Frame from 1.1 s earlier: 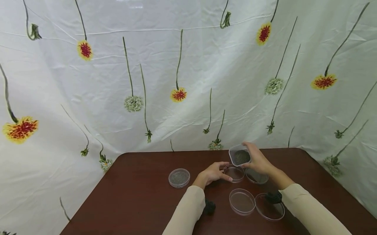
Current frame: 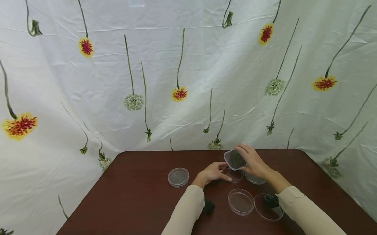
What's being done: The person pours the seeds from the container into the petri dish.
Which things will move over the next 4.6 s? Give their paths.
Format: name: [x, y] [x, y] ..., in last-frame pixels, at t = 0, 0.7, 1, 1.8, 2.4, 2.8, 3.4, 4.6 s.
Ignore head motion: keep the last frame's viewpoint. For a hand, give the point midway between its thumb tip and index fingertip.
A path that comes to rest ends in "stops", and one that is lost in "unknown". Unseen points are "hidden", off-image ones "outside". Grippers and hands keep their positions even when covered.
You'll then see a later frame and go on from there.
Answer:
right hand: [229, 158] [228, 159] [228, 160] [227, 160] [228, 160] [230, 157] [232, 153] [232, 151]

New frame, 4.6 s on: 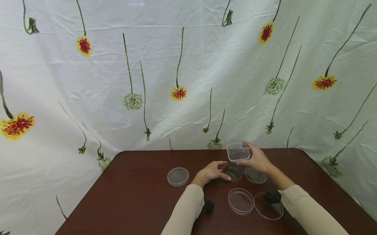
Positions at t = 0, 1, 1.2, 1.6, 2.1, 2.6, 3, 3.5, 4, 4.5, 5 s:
clear square plastic seed container: [239, 153] [239, 155] [242, 154] [256, 154] [271, 157] [288, 169] stops
right hand: [232, 151] [234, 150] [237, 149] [250, 149] [265, 152] [282, 164] [282, 165] [285, 161] [278, 144] [253, 146] [247, 155]

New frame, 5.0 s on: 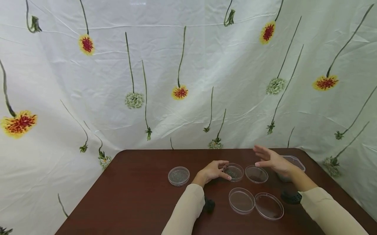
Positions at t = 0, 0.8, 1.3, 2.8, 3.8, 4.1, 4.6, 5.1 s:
clear round petri dish lid: [256, 174] [256, 174] [254, 173] [248, 160] [235, 168] [234, 169] stops
right hand: [248, 154] [249, 171] [247, 174] [237, 157] [227, 167] [225, 169] stops

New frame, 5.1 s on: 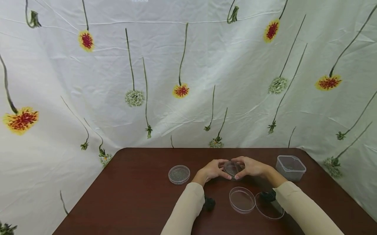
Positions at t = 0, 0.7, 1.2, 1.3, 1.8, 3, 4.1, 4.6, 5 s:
clear square plastic seed container: [290, 168] [290, 168] [290, 168] [290, 168] [290, 168] [290, 168] [290, 170] [289, 168] [280, 168]
left hand: [223, 169] [222, 168] [221, 164] [221, 162] [226, 165] [229, 199] stops
right hand: [225, 168] [225, 169] [230, 161] [233, 159] [248, 154] [284, 162] [283, 166] [281, 163] [272, 163]

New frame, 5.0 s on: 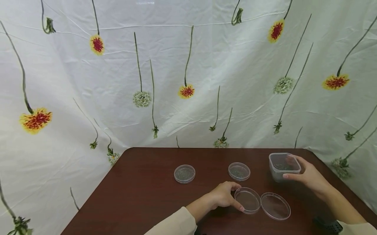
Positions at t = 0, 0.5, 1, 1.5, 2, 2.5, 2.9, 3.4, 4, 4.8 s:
clear square plastic seed container: [285, 167] [273, 173] [264, 178] [258, 181] [255, 182] stops
right hand: [278, 164] [266, 171] [256, 177] [252, 180] [250, 182] stops

